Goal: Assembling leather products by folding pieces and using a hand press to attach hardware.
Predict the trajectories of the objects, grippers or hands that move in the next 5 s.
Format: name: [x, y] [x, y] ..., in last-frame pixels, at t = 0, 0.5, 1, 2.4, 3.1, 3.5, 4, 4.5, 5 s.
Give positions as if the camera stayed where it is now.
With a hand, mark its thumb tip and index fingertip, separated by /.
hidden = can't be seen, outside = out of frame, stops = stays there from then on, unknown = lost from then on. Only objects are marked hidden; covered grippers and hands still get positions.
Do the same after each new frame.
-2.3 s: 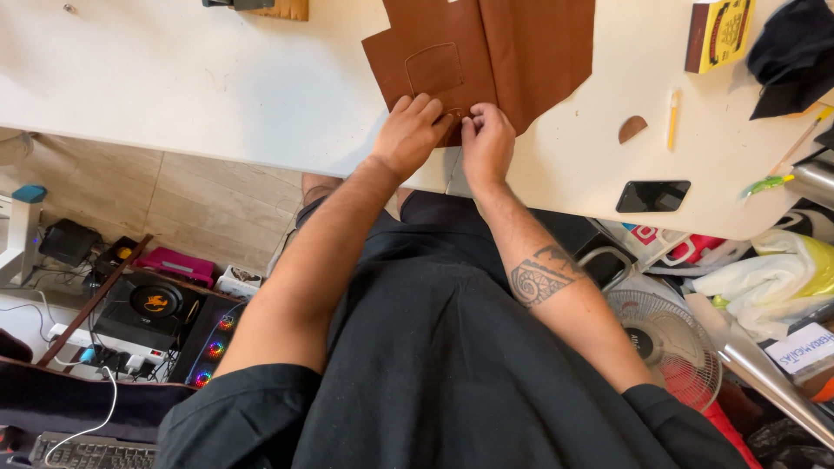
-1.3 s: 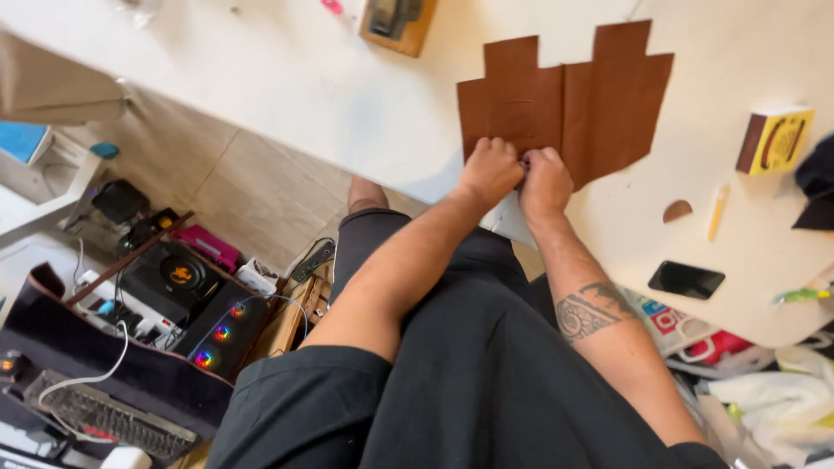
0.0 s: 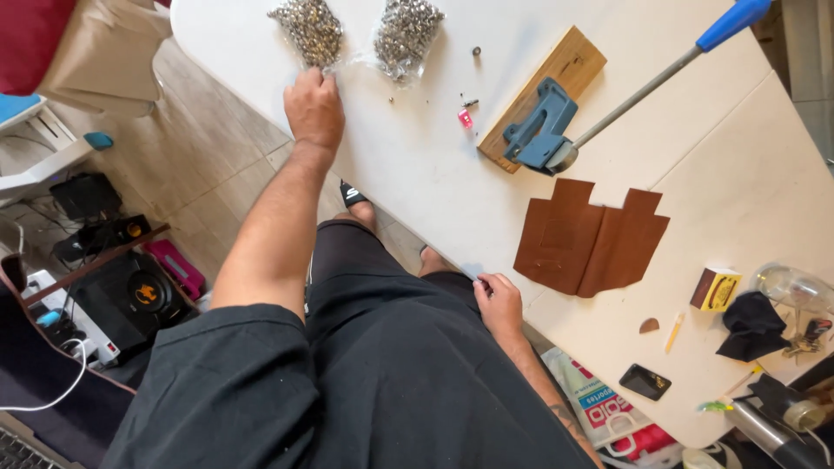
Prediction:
small silver rivet cap: hidden hidden hidden hidden hidden hidden [364, 124] [514, 274] [561, 291]
left hand: [326, 82]/[330, 90] [336, 93]/[331, 87] [339, 90]/[325, 73] [328, 78]/[325, 80] [324, 81]/[322, 82] [319, 87]/[322, 84] [361, 115]/[357, 111] [499, 267]/[499, 264] [514, 289]/[515, 270]
right hand: [477, 281]/[477, 276] [486, 279]/[486, 274] [490, 283]/[490, 278] [487, 289]/[486, 285] [487, 289]/[486, 286] [485, 293]/[483, 289] [482, 280]/[481, 276] [503, 272]/[508, 266] [546, 282]/[544, 281]

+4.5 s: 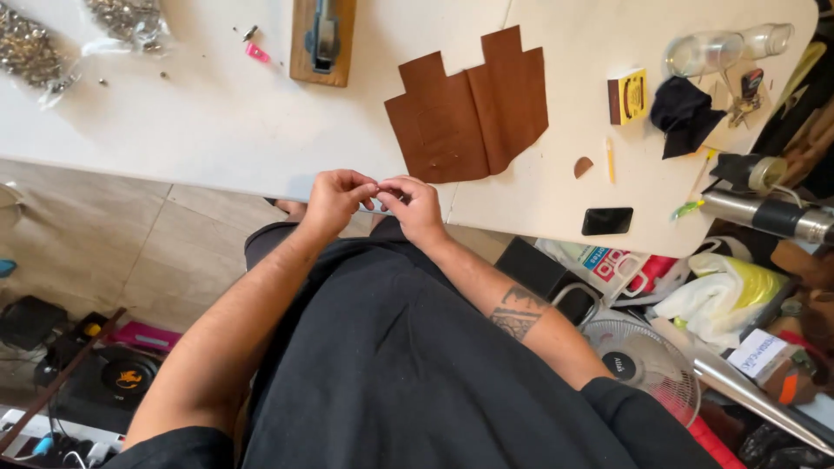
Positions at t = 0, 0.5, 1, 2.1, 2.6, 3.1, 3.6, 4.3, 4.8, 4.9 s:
small silver rivet cap: [377, 188] [450, 178] [457, 154] stops
small silver rivet cap: [102, 81] [102, 81] [102, 81] hidden [385, 183] [422, 188] [435, 163] stops
left hand: [377, 187]/[377, 185] [409, 201]/[404, 182] [338, 230]/[327, 216] [104, 91]/[119, 101] [380, 186]/[383, 183] [415, 191]/[415, 187] [368, 200]/[365, 196] [356, 207]/[354, 202] stops
right hand: [377, 191]/[377, 183] [443, 177]/[441, 177] [455, 154]/[453, 153] [436, 216]/[436, 218] [398, 191]/[397, 179] [424, 188]/[424, 183] [434, 165]/[434, 162] [430, 165]/[431, 162] [444, 177]/[449, 177] [463, 177]/[469, 178]

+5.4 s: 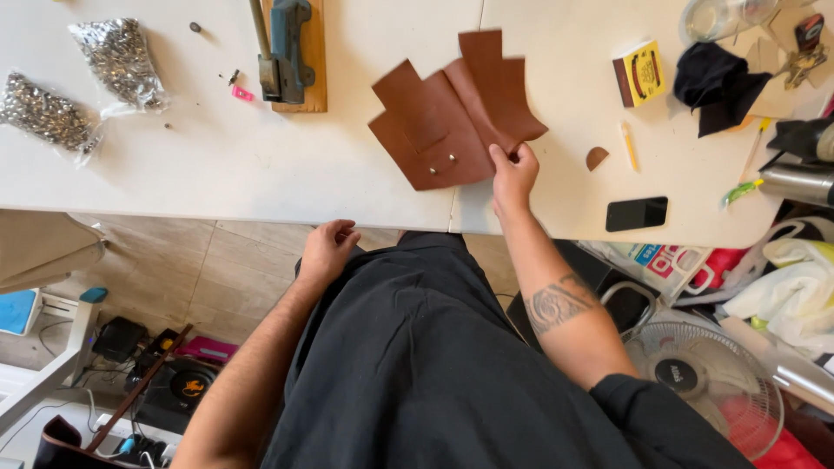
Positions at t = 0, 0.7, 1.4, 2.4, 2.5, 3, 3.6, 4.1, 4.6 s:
brown leather piece: [456, 117] [388, 216] [321, 193] [279, 134] [277, 133] [260, 131] [254, 137] [263, 130] [281, 136]
hand press with blue-handled lever: [284, 65] [284, 65] [284, 65] [284, 65] [284, 65] [284, 65] [177, 60] [167, 60] [201, 50]
small silver rivet cap: [452, 156] [388, 165] [322, 173] [271, 107] [267, 107] hidden hidden hidden [274, 100]
left hand: [359, 234]/[353, 224] [388, 215]/[391, 178] [274, 161]/[278, 168] [234, 91]/[237, 106] [230, 91]/[215, 90] [303, 104]/[293, 90] [298, 92]/[294, 85] [303, 97]/[300, 89] outside
right hand: [493, 146]/[498, 145] [407, 223]/[403, 202] [342, 161]/[347, 148] [304, 100]/[311, 77] [305, 97]/[311, 75] [318, 88]/[315, 71] outside [247, 222]/[261, 186] [261, 218]/[271, 177]

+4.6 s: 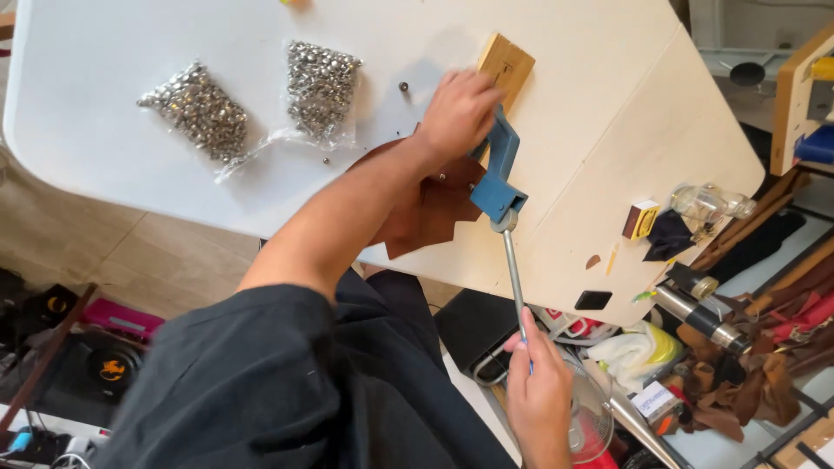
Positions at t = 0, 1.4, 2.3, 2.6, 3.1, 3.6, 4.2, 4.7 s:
brown leather piece: [424, 202] [424, 202] [414, 210] [407, 240] [419, 227] [433, 203] [430, 197] [429, 196]
left hand: [492, 106]/[503, 99] [520, 81]/[521, 76] [434, 181]/[432, 174] [429, 231]/[433, 223] [450, 192]/[446, 182] [467, 155]/[461, 154] [470, 181]/[472, 180] [479, 180]/[473, 174]
right hand: [524, 348]/[525, 309] [494, 338]/[500, 307] [453, 220]/[455, 209] [444, 234]/[465, 215] [449, 214]/[462, 200] [459, 177]/[483, 154] [480, 162]/[497, 148] [499, 145]/[511, 139]

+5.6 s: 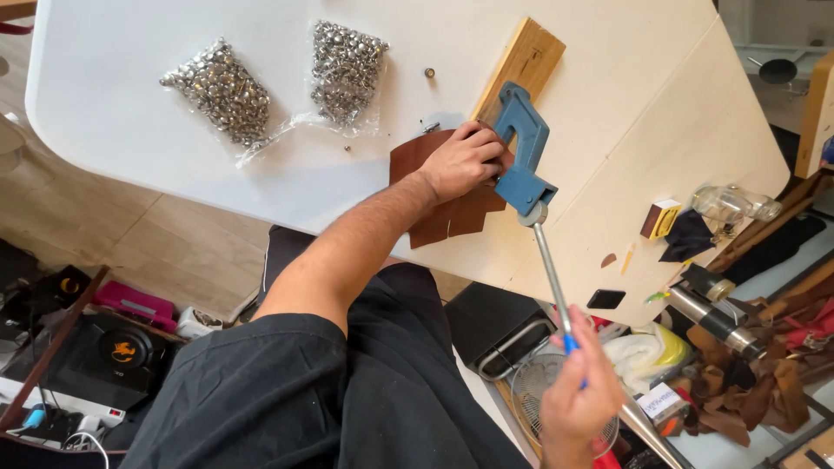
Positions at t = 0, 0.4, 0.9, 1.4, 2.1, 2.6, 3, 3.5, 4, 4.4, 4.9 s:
brown leather piece: [446, 189] [449, 194] [484, 188] [484, 188] [484, 188] [466, 208] [484, 264] [573, 283] [565, 270] [518, 226] [499, 221]
hand press with blue-handled lever: [524, 176] [529, 177] [535, 181] [507, 186] [578, 192] [566, 176] [528, 161] stops
small silver rivet cap: hidden hidden hidden hidden hidden hidden hidden [544, 258] [577, 238] [545, 206] [529, 216]
small silver rivet cap: hidden hidden hidden hidden hidden hidden hidden [570, 249] [592, 247] [562, 212] [543, 227]
left hand: [499, 173]/[495, 170] [500, 179]/[498, 170] [595, 80]/[568, 72] [568, 92]/[556, 76] [527, 86]/[528, 85] [462, 150]/[464, 138] [470, 248]/[462, 236] [504, 256]/[514, 226] [569, 224]/[573, 210] [476, 238]/[463, 206] [456, 209]/[460, 191]
right hand: [581, 345]/[575, 319] [555, 348]/[553, 315] [534, 327]/[543, 288] [495, 328]/[512, 297] [566, 341]/[543, 327] [689, 128]/[663, 102] [497, 245]/[508, 209] [605, 269]/[601, 265] [597, 244]/[599, 238] [545, 260]/[553, 256] [522, 266]/[522, 266]

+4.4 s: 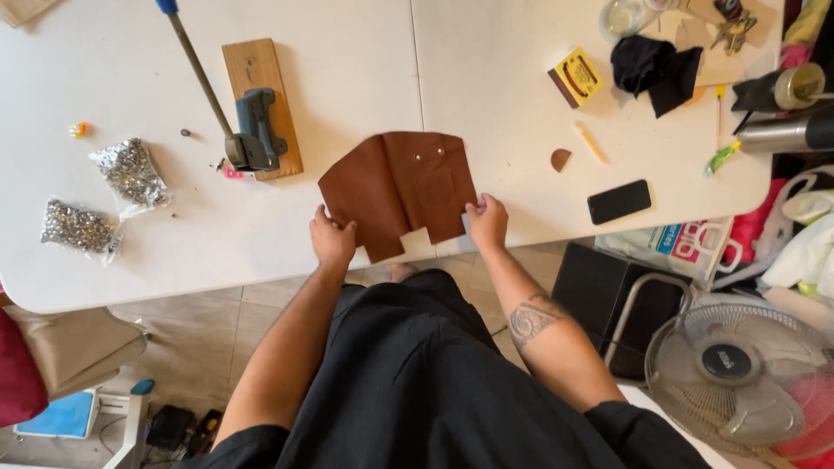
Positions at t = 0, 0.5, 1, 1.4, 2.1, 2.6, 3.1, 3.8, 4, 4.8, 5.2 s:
brown leather piece: [397, 191] [389, 199] [390, 201] [387, 202] [411, 175] [366, 172] [353, 173] [368, 195] [371, 197] [373, 213] [361, 231]
small silver rivet cap: [418, 158] [419, 176] [421, 176] [420, 179] [387, 141] [335, 156] [339, 165] [344, 176] [349, 178] [356, 194] [327, 204]
small silver rivet cap: [440, 151] [443, 176] [444, 178] [437, 166] [422, 138] [366, 141] [366, 150] [374, 166] [379, 168] [383, 184] [345, 203]
left hand: [356, 225]/[323, 206] [322, 212]/[309, 196] [330, 242]/[315, 216] [369, 207]/[355, 185] [395, 184]/[380, 136] [334, 156]/[337, 145] [333, 165]/[325, 146] [327, 172]/[324, 155] [333, 175]/[329, 159] [313, 182]/[331, 188] [327, 201]/[349, 210]
right hand: [468, 204]/[482, 196] [462, 225]/[469, 226] [469, 206]/[474, 192] [432, 189]/[434, 174] [442, 135]/[446, 120] [393, 158]/[397, 151] [393, 174]/[396, 168] [402, 170]/[410, 178] [404, 173]/[412, 182] [404, 213]/[408, 208] [374, 246]/[367, 234]

